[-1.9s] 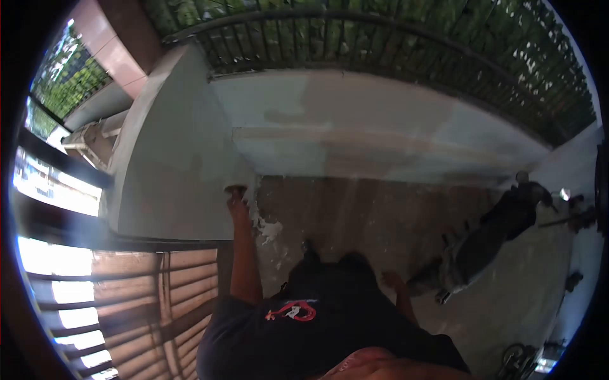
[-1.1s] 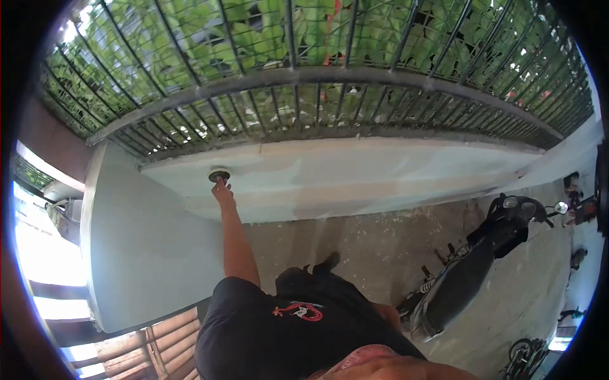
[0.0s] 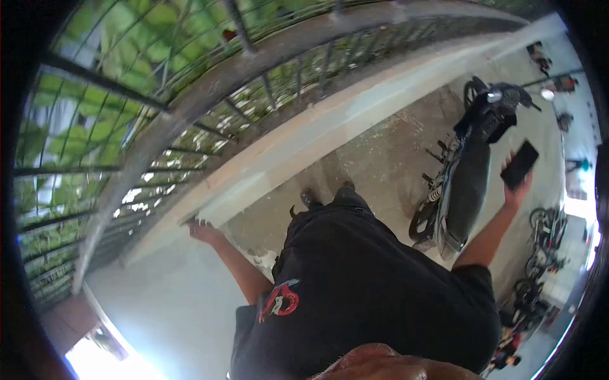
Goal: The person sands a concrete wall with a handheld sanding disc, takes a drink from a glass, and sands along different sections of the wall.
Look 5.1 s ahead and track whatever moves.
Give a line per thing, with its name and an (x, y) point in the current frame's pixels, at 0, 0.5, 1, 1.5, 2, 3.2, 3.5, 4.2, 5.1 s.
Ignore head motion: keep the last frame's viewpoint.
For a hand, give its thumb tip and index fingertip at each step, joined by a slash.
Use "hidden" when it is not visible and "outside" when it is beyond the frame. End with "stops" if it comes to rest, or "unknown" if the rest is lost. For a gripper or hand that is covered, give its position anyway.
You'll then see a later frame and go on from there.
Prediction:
round sanding disc: (188, 219) (181, 224) (181, 224) (176, 228) (175, 229) (179, 226) (179, 225) (182, 224) (251, 192)
black smartphone: (520, 165) (515, 136) (500, 156) (492, 172) (493, 164) (414, 212) (395, 222) (372, 217) hidden
left hand: (189, 222)/(190, 221) (179, 230)/(187, 225) (176, 231)/(185, 225) (171, 234)/(182, 227) (170, 234)/(179, 228) (176, 231)/(182, 229) (177, 230)/(183, 229) (178, 228)/(186, 222) (244, 195)/(253, 194)
right hand: (530, 170)/(521, 154) (529, 140)/(515, 121) (515, 159)/(501, 142) (505, 178)/(495, 160) (507, 170)/(497, 152) (364, 215)/(364, 210) (370, 215)/(376, 211) (368, 221)/(370, 214) (380, 224)/(382, 216)

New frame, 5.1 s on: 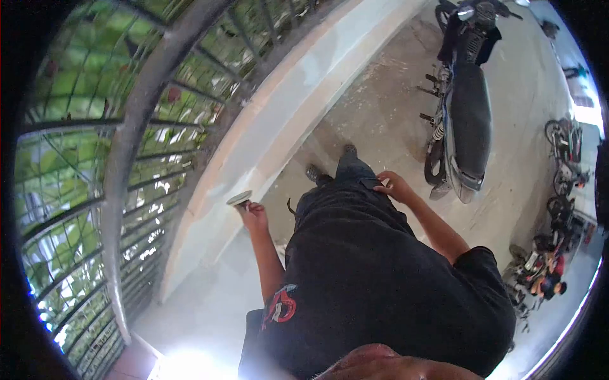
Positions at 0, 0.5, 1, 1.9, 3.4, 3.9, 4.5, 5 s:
round sanding disc: (240, 199) (319, 119) (362, 109) (399, 47) (451, 120) (410, 207) hidden hidden
left hand: (235, 204)/(243, 200) (314, 123)/(317, 126) (366, 118)/(355, 117) (407, 36)/(399, 24) (445, 132)/(438, 129) (411, 212)/(413, 207) (401, 264)/(402, 257) (422, 264)/(420, 259)
right hand: (376, 190)/(378, 179) (377, 190)/(382, 178) (372, 142)/(369, 136) (407, 57)/(402, 60) (443, 137)/(439, 135) (403, 231)/(405, 224) outside outside

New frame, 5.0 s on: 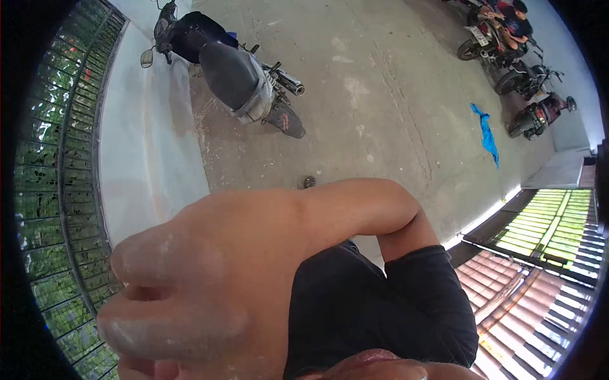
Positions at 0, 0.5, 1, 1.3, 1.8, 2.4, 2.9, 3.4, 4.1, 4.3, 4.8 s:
round sanding disc: hidden (258, 108) (331, 35) (354, 12) (354, 2) outside outside outside outside outside outside
glass mug: hidden hidden hidden hidden (497, 24) (497, 24) (497, 24) (497, 24) (497, 20) (497, 24) outside
left hand: (211, 211)/(219, 207) (262, 103)/(269, 107) (337, 34)/(341, 40) (360, 11)/(362, 17) (357, 1)/(360, 5) outside outside outside outside outside outside
right hand: outside/(175, 357) (316, 76)/(318, 68) (462, 113)/(466, 116) (479, 74)/(480, 78) (488, 30)/(490, 34) (497, 22)/(501, 26) (494, 21)/(496, 25) (494, 22)/(502, 30) (494, 17)/(499, 22) (494, 21)/(499, 26) outside

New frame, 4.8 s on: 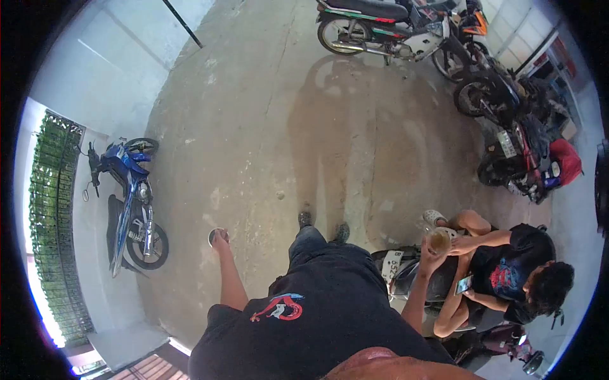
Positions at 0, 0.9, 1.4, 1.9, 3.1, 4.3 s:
round sanding disc: (218, 237) (245, 255) (245, 246) (246, 247) (248, 223) (238, 231)
glass mug: (438, 241) (282, 343) (224, 377) (276, 365) (448, 289) (441, 287)
left hand: (216, 229)/(221, 229) (245, 246)/(250, 246) (247, 238)/(252, 237) (248, 239)/(252, 239) (248, 215)/(252, 216) (239, 225)/(243, 225)
right hand: (425, 238)/(444, 234) (264, 301)/(272, 277) outside (285, 367)/(274, 358) (444, 282)/(455, 286) (429, 284)/(430, 297)

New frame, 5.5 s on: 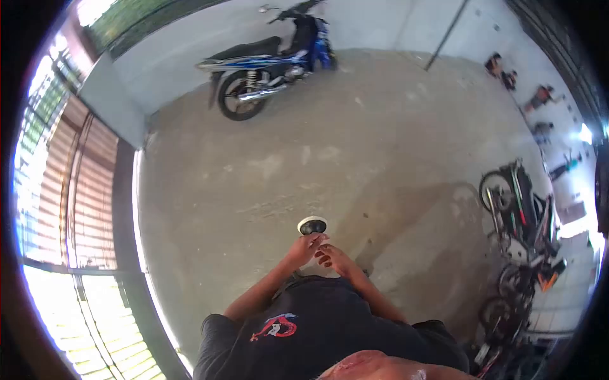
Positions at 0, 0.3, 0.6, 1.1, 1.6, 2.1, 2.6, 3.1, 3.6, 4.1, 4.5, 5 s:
round sanding disc: (312, 226) (246, 215) (218, 188) (182, 137) (156, 112) (152, 85) (151, 53) (174, 54) (188, 44) (207, 29) (209, 14) (209, 12)
left hand: (322, 238)/(325, 237) (257, 225)/(262, 222) (227, 196)/(229, 190) (189, 139)/(191, 139) (159, 117)/(163, 115) (148, 90)/(150, 88) (122, 91)/(123, 92) (125, 74)/(126, 76) (145, 35)/(146, 35) (156, 17)/(151, 17) stops
right hand: (325, 247)/(320, 250) (266, 234)/(265, 237) (235, 198)/(232, 201) (190, 133)/(194, 138) (159, 108)/(161, 114) (152, 87)/(152, 91) (148, 56)/(149, 57) (171, 56)/(172, 57) (184, 44)/(188, 45) (205, 28)/(209, 29) (207, 16)/(211, 13) (207, 11)/(212, 12)

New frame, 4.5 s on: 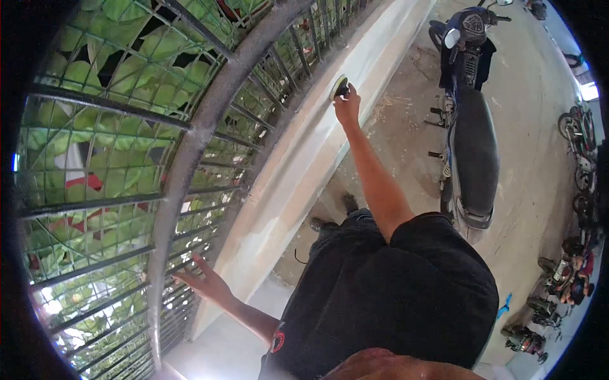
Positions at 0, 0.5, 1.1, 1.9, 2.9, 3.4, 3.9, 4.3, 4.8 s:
left hand: (196, 257)/(172, 273) (195, 255)/(174, 273) (190, 263)/(175, 273) (187, 271)/(173, 271) (180, 270)/(174, 269) stops
right hand: (339, 97)/(348, 84) (336, 83)/(345, 78) (338, 83)/(346, 77) (345, 78)/(347, 74) (333, 95)/(334, 81) (338, 84)/(343, 81) (333, 86)/(342, 77) (334, 87)/(343, 77) (327, 97)/(330, 89)

